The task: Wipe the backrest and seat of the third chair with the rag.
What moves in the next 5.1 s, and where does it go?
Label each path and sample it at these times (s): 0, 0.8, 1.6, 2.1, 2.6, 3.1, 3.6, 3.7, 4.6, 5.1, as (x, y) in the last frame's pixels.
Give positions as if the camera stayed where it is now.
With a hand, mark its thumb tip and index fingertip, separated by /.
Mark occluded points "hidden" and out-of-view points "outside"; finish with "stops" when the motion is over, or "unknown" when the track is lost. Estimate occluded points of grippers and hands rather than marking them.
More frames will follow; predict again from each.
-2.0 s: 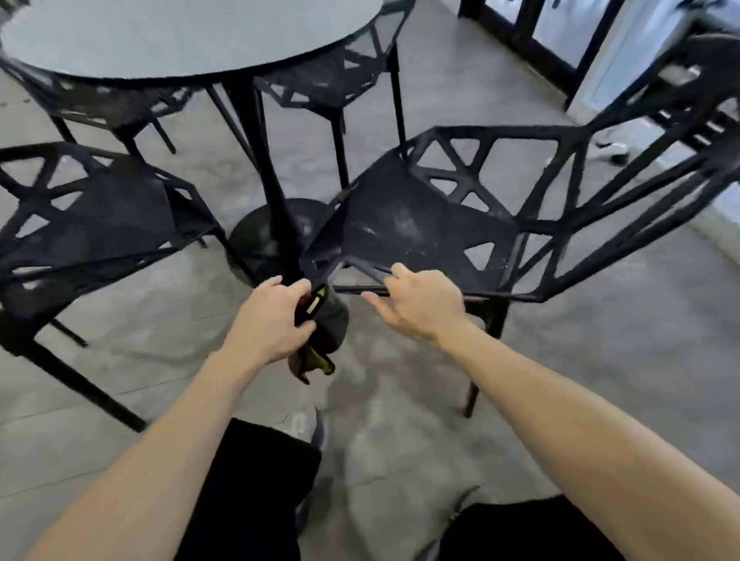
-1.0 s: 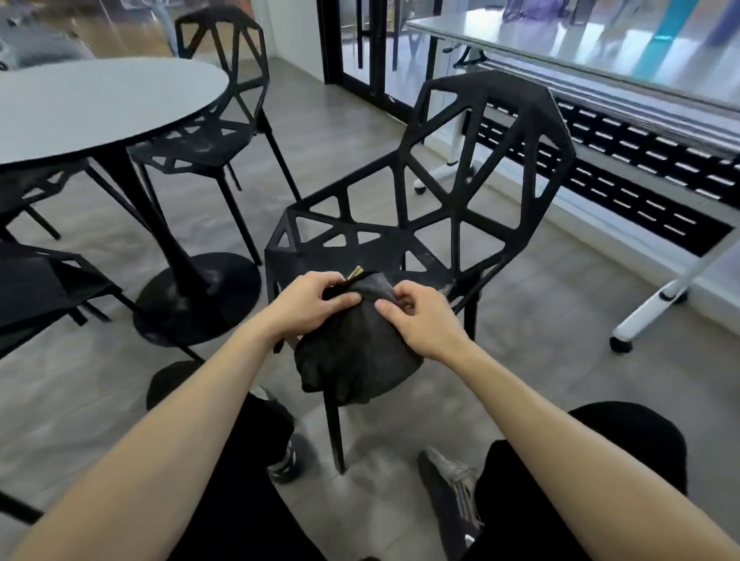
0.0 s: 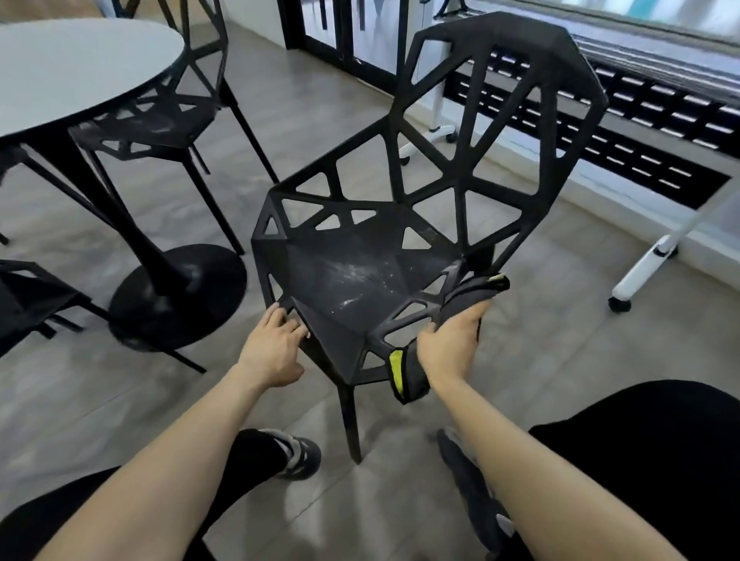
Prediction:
dark grey and yellow rag: (445, 330) (438, 326) (451, 286) (452, 283) (396, 272) (395, 281) (380, 265) (364, 241) (208, 110) (212, 104)
black lattice chair: (399, 237) (343, 266) (336, 263) (340, 259) (300, 318) (293, 316) (295, 314) (292, 313) (246, 292) (241, 289)
left hand: (299, 369)/(302, 338) (340, 403)/(336, 399) (376, 292)/(377, 287) (370, 167)/(361, 179) (319, 212)/(312, 228) (311, 216)/(308, 234) (313, 216)/(308, 233) (310, 215)/(306, 233) (45, 141)/(64, 167) (40, 137)/(66, 167)
right hand: (437, 329)/(498, 303) (450, 305)/(475, 283) (451, 254)/(463, 240) (452, 255)/(466, 260) (387, 236)/(400, 243) (387, 248)/(398, 248) (375, 230)/(387, 234) (357, 203)/(367, 211) (143, 123)/(137, 74) (195, 106)/(189, 57)

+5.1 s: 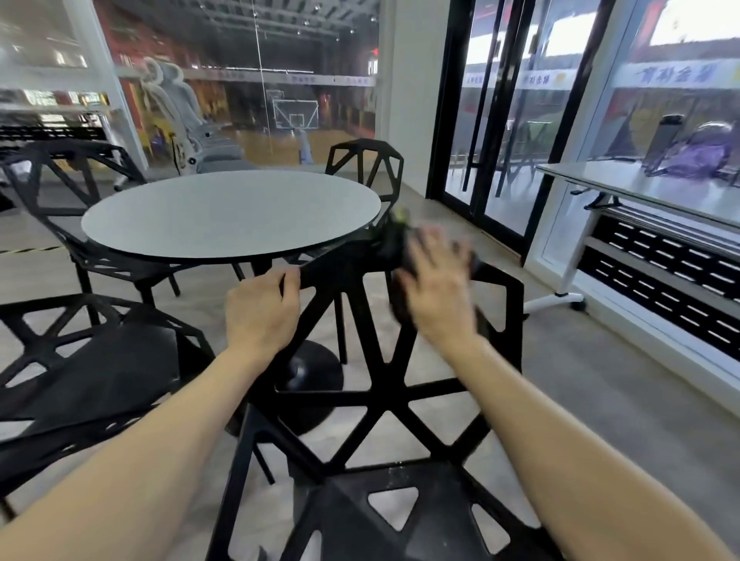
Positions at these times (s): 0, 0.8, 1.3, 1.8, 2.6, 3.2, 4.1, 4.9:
dark grey and yellow rag: (414, 268) (391, 367) (375, 389) (349, 300) (393, 452) (386, 460) (437, 263) (494, 362)
left hand: (286, 269)/(290, 293) (281, 267)/(282, 294) (281, 267)/(284, 292) (280, 266)/(283, 290) (277, 269)/(280, 291) (280, 271)/(283, 295) (411, 305)/(402, 236) (405, 302)/(410, 229)
right hand: (401, 268)/(410, 232) (414, 354)/(403, 323) (402, 409)/(374, 379) (364, 317)/(353, 283) (405, 442)/(389, 407) (397, 442)/(388, 406) (449, 277)/(430, 243) (500, 380)/(499, 336)

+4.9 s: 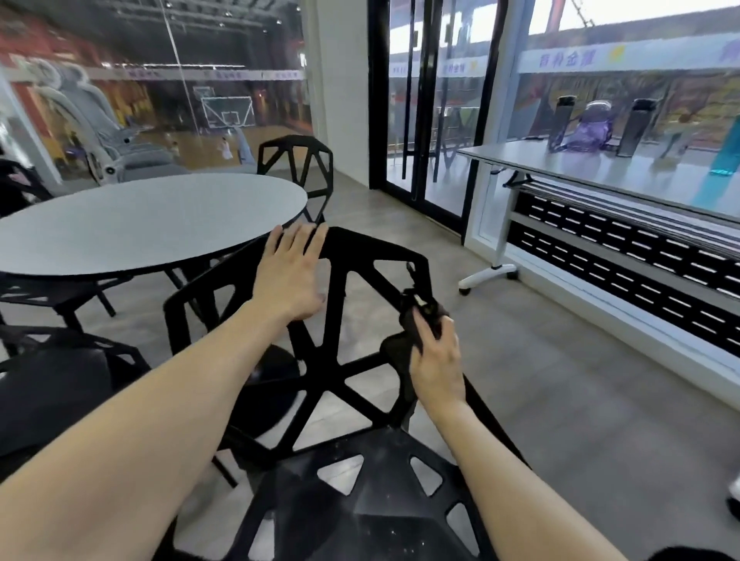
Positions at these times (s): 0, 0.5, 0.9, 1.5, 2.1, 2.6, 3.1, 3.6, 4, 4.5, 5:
dark grey and yellow rag: (414, 333) (286, 268) (284, 266) (223, 338) (241, 395) (273, 416) (296, 430) (274, 424) (258, 460) (275, 458) (306, 429)
left hand: (327, 290)/(321, 220) (188, 411)/(182, 388) (192, 389)/(198, 369) (197, 390)/(197, 380) (205, 407)/(200, 386) (205, 405)/(198, 386) (205, 401)/(200, 384) (204, 405)/(205, 380) (194, 427)/(204, 370) (194, 424)/(210, 373) (234, 377)/(230, 334)
right hand: (420, 348)/(415, 310) (288, 261)/(286, 228) (294, 255)/(285, 223) (230, 348)/(215, 313) (260, 396)/(242, 377) (285, 400)/(269, 383) (305, 426)/(297, 406) (278, 390)/(273, 373) (273, 435)/(257, 416) (292, 453)/(280, 432) (315, 431)/(313, 395)

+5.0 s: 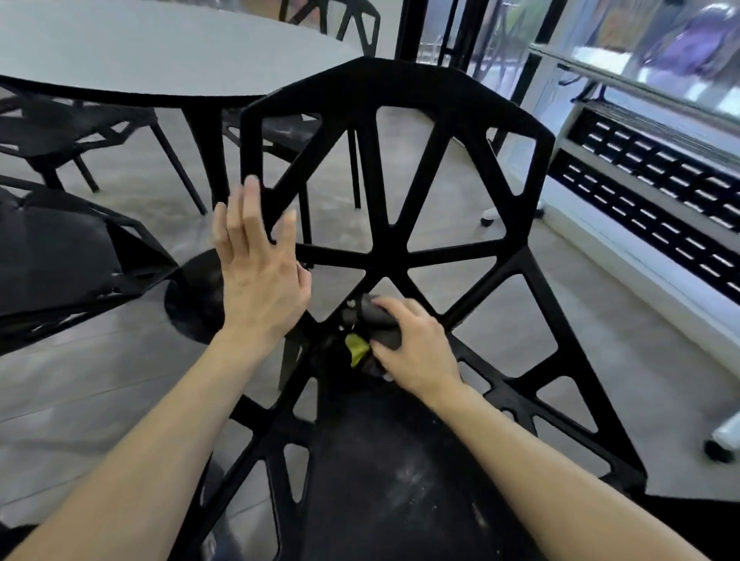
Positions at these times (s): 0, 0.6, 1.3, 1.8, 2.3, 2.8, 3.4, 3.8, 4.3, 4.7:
dark grey and yellow rag: (365, 333) (391, 293) (489, 257) (476, 292) (445, 360) (413, 406) (415, 415) (418, 386) (502, 407) (521, 360)
black lattice chair: (387, 333) (384, 333) (386, 333) (385, 333) (388, 348) stops
left hand: (289, 262)/(288, 208) (326, 302)/(338, 243) (328, 310)/(337, 245) (335, 319)/(337, 246) (363, 337)/(369, 274) (390, 361)/(388, 364) (400, 388)/(403, 361) (391, 328)/(415, 319) (453, 411)/(413, 376) (464, 411)/(440, 314)
right hand: (375, 337)/(375, 298) (403, 309)/(394, 281) (500, 274)/(499, 248) (494, 286)/(500, 266) (434, 353)/(451, 322) (439, 438)/(428, 386) (418, 395)/(417, 377) (453, 381)/(451, 366) (496, 307)/(490, 331) (572, 302)/(557, 276)

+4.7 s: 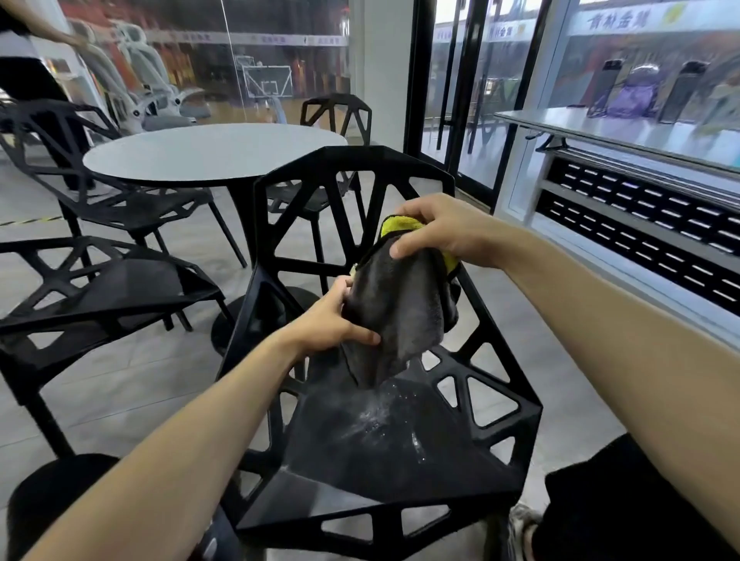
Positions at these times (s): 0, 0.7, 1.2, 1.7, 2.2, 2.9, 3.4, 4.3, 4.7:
dark grey and yellow rag: (399, 301) (400, 311) (402, 299) (402, 330) (346, 314) (341, 311) (346, 329) (332, 272) (333, 295)
left hand: (378, 343)/(368, 289) (379, 359)/(365, 350) (391, 341)/(379, 335) (359, 336)/(351, 331) (316, 265)/(303, 252) (294, 263)/(286, 249) (264, 277)/(277, 274) (327, 179)/(336, 183) (289, 196)/(306, 199)
right hand: (393, 252)/(389, 242) (405, 252)/(385, 245) (433, 246)/(397, 253) (446, 265)/(432, 255) (433, 320)/(416, 295) (418, 343)/(453, 329) (428, 347)/(460, 338) (346, 372)/(372, 350) (389, 354)/(399, 361)

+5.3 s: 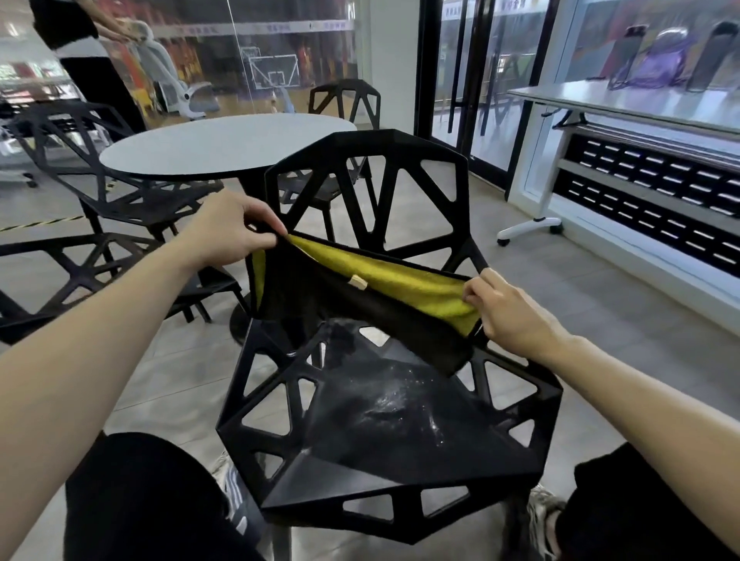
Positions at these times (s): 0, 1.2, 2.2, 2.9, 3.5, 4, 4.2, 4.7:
dark grey and yellow rag: (361, 298) (347, 304) (412, 279) (344, 320) (393, 325) (400, 326) (331, 333) (344, 344)
black lattice chair: (379, 333) (379, 333) (375, 321) (370, 315) stops
left hand: (271, 243)/(285, 238) (281, 203)/(293, 201) (300, 319)/(305, 309) (283, 328)/(272, 345) stops
right hand: (473, 298)/(470, 302) (403, 343)/(415, 344) (407, 292)/(419, 250) (332, 342)/(337, 299) (396, 343)/(392, 313) (408, 339)/(401, 316) (316, 342)/(327, 319) (331, 339)/(341, 316)

